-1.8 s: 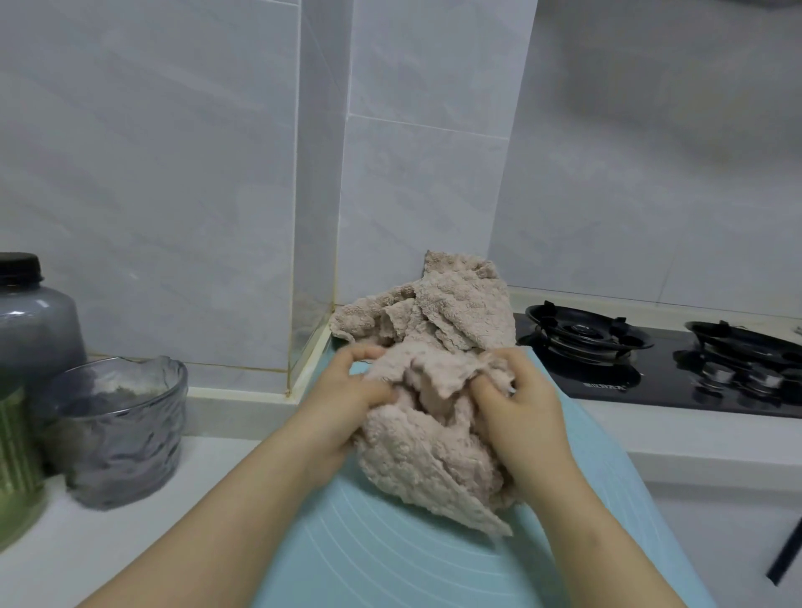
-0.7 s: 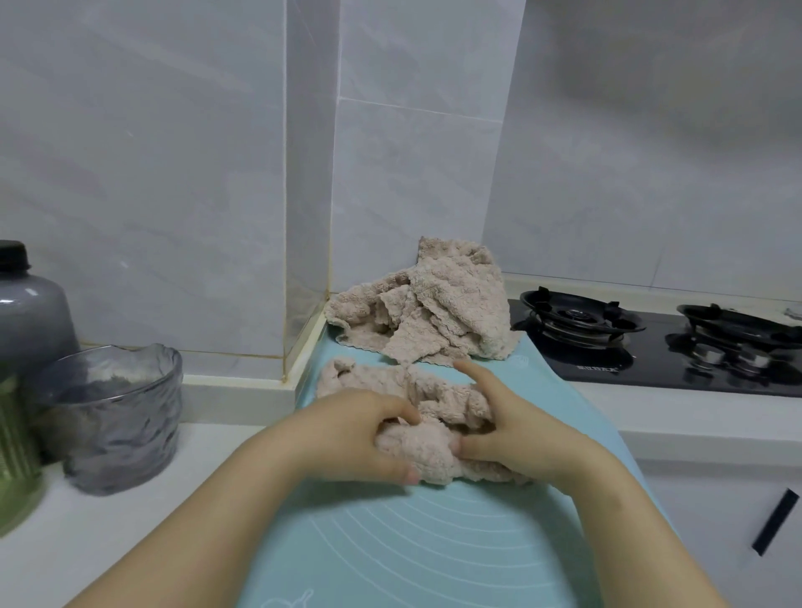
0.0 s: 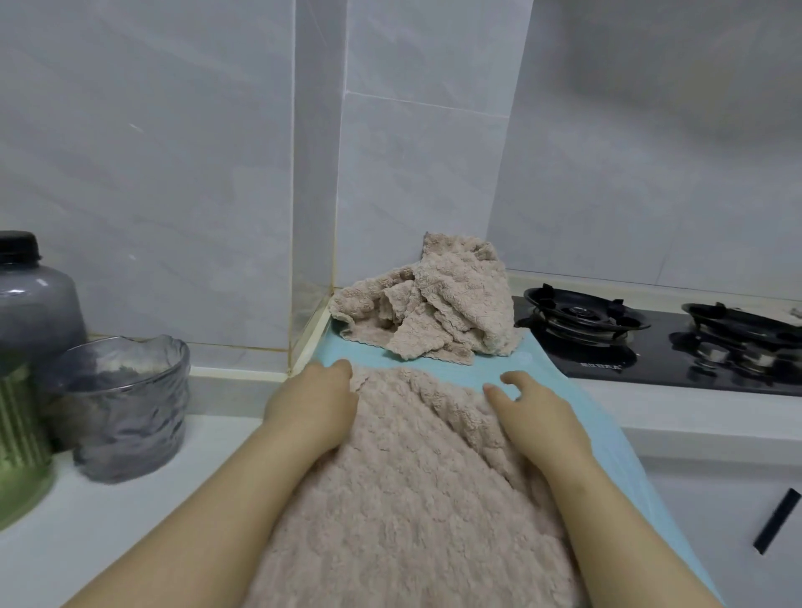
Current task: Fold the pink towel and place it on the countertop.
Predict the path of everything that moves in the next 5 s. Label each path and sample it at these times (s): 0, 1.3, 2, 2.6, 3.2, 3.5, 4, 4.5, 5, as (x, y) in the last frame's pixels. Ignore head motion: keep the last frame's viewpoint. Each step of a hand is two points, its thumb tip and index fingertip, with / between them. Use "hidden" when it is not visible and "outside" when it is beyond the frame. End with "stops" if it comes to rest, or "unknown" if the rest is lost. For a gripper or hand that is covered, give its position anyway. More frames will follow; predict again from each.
pink textured towel: (416, 489) (421, 473) (444, 486) (457, 505) (455, 425) (447, 434) (442, 438) (450, 415) (464, 415)
left hand: (354, 379)/(347, 373) (360, 381)/(375, 362) (368, 596)/(371, 511) (282, 515)/(325, 510) (337, 345)/(357, 330) (351, 368)/(358, 364) (360, 369)/(359, 372) (357, 335)/(372, 339) (413, 362)/(418, 333)
right hand: (490, 381)/(499, 374) (477, 389)/(484, 361) (535, 598)/(519, 532) outside (575, 389)/(563, 383) (540, 393)/(536, 397) (528, 403)/(545, 414) (557, 362)/(547, 353) (536, 392)/(556, 382)

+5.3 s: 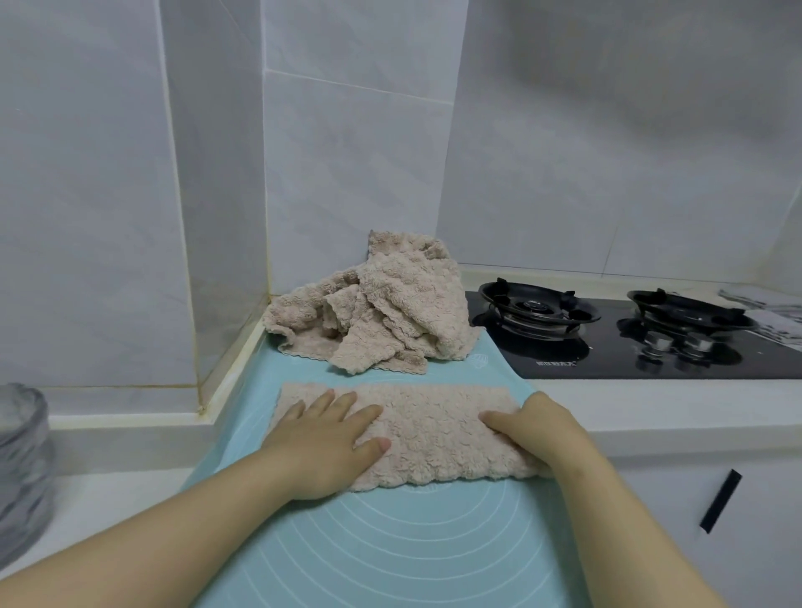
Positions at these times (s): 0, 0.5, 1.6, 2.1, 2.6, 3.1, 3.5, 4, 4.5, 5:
pink textured towel: (420, 434) (418, 435) (352, 429) (338, 427) (355, 436) (349, 440) (349, 432) (355, 417) (628, 378) outside
left hand: (388, 434)/(381, 394) (393, 444)/(386, 398) (355, 361)/(340, 368) (304, 402)/(319, 372) (348, 377)/(349, 340) (329, 411)/(333, 382) (331, 416)/(300, 399) (349, 423)/(284, 365) (608, 357)/(591, 364) outside
right hand: (481, 411)/(515, 422) (500, 406)/(505, 406) (387, 432)/(374, 395) (392, 460)/(365, 415) (370, 386)/(370, 359) (368, 403)/(366, 411) (360, 416)/(380, 414) (379, 411)/(396, 347) (676, 369)/(667, 361) outside

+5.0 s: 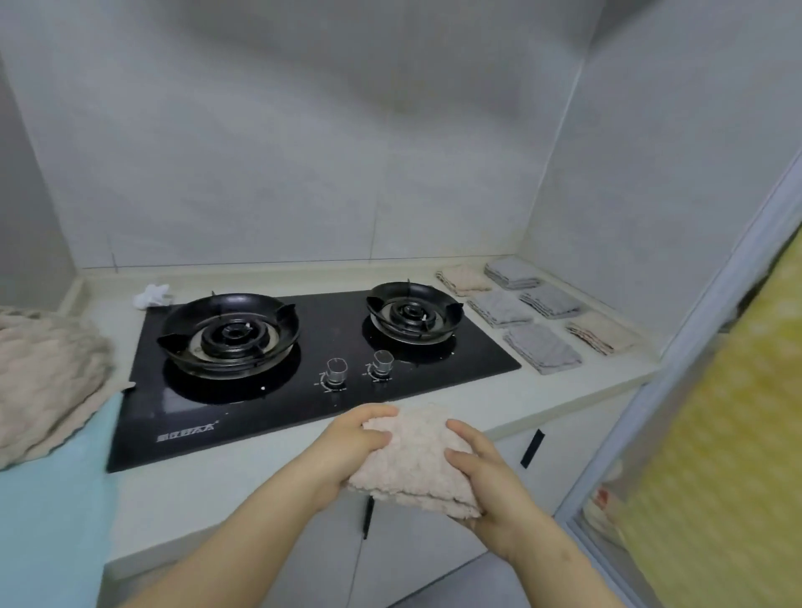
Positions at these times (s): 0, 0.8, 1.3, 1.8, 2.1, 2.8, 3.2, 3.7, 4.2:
pink textured towel: (415, 459) (521, 296) (501, 269) (466, 277) (468, 276) (461, 285) (453, 277) (453, 277) hidden
left hand: (388, 432)/(402, 407) (513, 289)/(508, 280) (497, 265)/(490, 258) (460, 276)/(452, 269) (467, 265)/(451, 263) (456, 275)/(444, 269) (469, 258)/(462, 252) (416, 321)/(410, 315) (163, 599)/(150, 577)
right hand: (445, 456)/(439, 425) (534, 299)/(530, 288) (509, 271)/(505, 261) (476, 275)/(470, 268) (473, 262)/(460, 261) (462, 274)/(456, 267) (478, 259)/(470, 259) (427, 314)/(425, 317) (237, 502)/(219, 515)

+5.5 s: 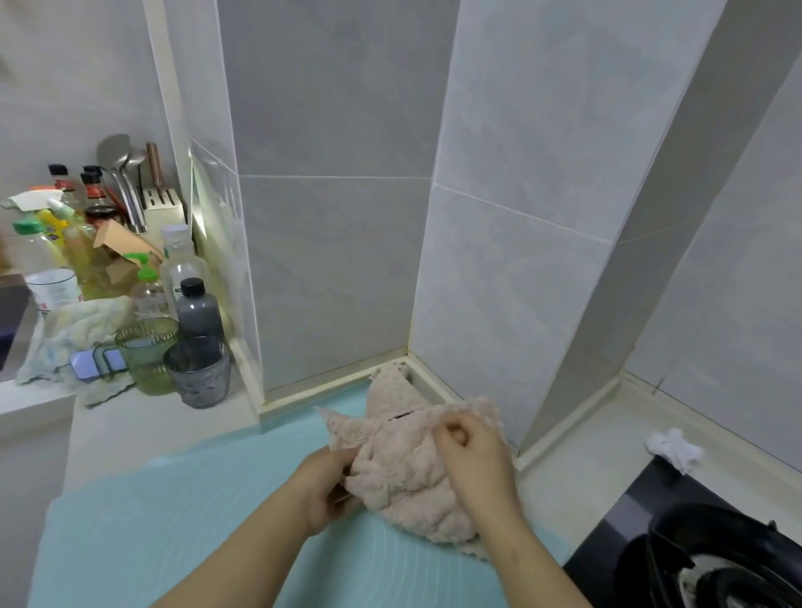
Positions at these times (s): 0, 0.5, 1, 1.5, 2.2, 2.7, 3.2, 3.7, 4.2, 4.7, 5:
pink textured towel: (363, 458) (327, 447) (296, 477) (308, 469) (309, 467) (294, 477) (287, 535) (324, 551) (316, 538) (338, 534) (331, 549)
crumpled pink towel: (426, 474) (432, 430) (429, 450) stops
left hand: (372, 451)/(376, 453) (316, 359)/(318, 389) (249, 415)/(237, 428) (227, 436)/(231, 446) (218, 479)/(216, 480) (196, 454)/(202, 381) (188, 470)/(214, 453) (274, 513)/(278, 502) (280, 449)/(303, 402) (285, 420)/(312, 403) (277, 444)/(308, 437)
right hand: (433, 426)/(428, 426) (462, 410)/(487, 372) (235, 490)/(269, 430) (191, 533)/(249, 500) (216, 552)/(209, 564) (186, 582)/(164, 606) (214, 580)/outside (301, 495)/(320, 492) (293, 527)/(290, 517) (310, 556)/(309, 533) (309, 538)/(327, 524)

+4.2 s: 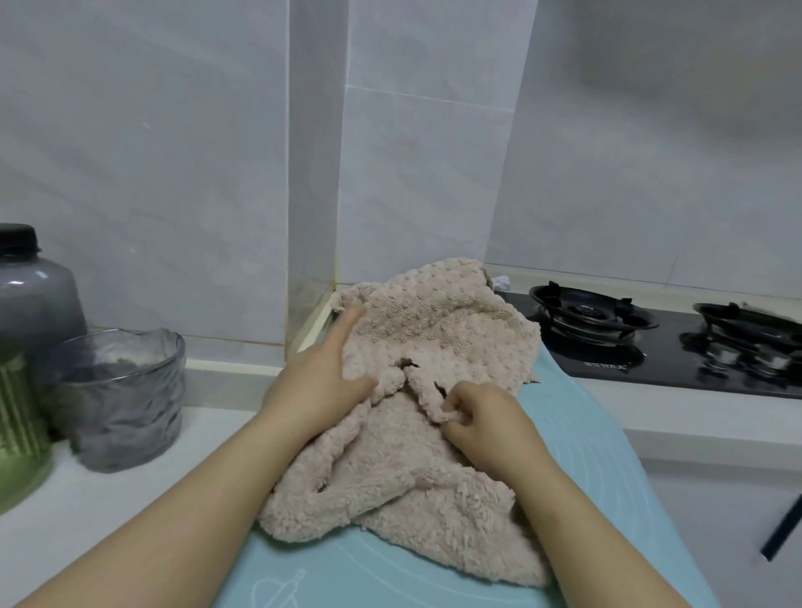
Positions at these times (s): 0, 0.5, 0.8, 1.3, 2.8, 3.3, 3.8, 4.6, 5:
pink textured towel: (403, 474) (430, 440) (429, 463) (410, 477) outside (429, 473) (429, 482) (442, 451) (441, 463)
left hand: (374, 372)/(372, 306) (360, 340)/(377, 306) (386, 354)/(392, 342) (318, 571)/(311, 489) (240, 602)/(253, 544) (310, 382)/(317, 387) (326, 396)/(321, 393) (334, 378)/(340, 378) (355, 398)/(365, 376)
right hand: (450, 415)/(441, 409) (520, 373)/(512, 356) (496, 379)/(485, 369) (458, 566)/(462, 563) outside (554, 415)/(555, 431) (536, 441)/(541, 449) (565, 387)/(554, 379) (552, 443)/(568, 448)

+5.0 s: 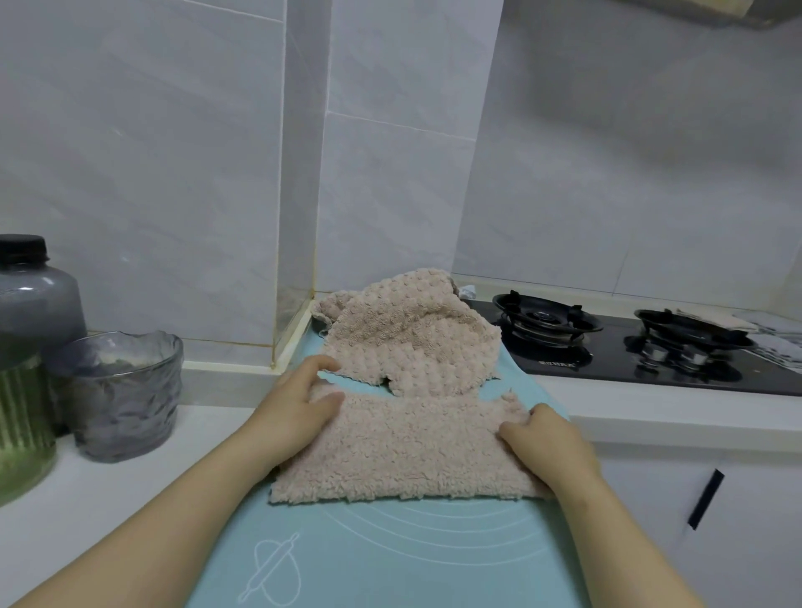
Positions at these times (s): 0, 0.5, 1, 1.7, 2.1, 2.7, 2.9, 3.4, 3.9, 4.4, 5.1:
pink textured towel: (414, 448) (423, 443) (417, 444) (359, 440) (347, 435) (352, 447) (347, 447) (351, 441) (365, 424) (356, 424) (632, 407)
left hand: (337, 393)/(346, 373) (391, 429)/(385, 382) (397, 472)/(409, 428) (338, 357)/(335, 341) (320, 406)/(323, 394) (339, 419)/(342, 385) (335, 426)/(339, 396) (338, 429)/(321, 394) (352, 427)/(326, 383) (333, 413)/(340, 388) (613, 390)/(591, 354)
right hand: (509, 428)/(522, 432) (506, 423)/(523, 424) (520, 418)/(521, 405) (417, 339)/(404, 337) (369, 415)/(375, 394) (363, 419)/(358, 389) (364, 426)/(361, 400) (367, 429)/(405, 423) (379, 423)/(399, 403) (391, 403)/(410, 360) (676, 412)/(665, 389)

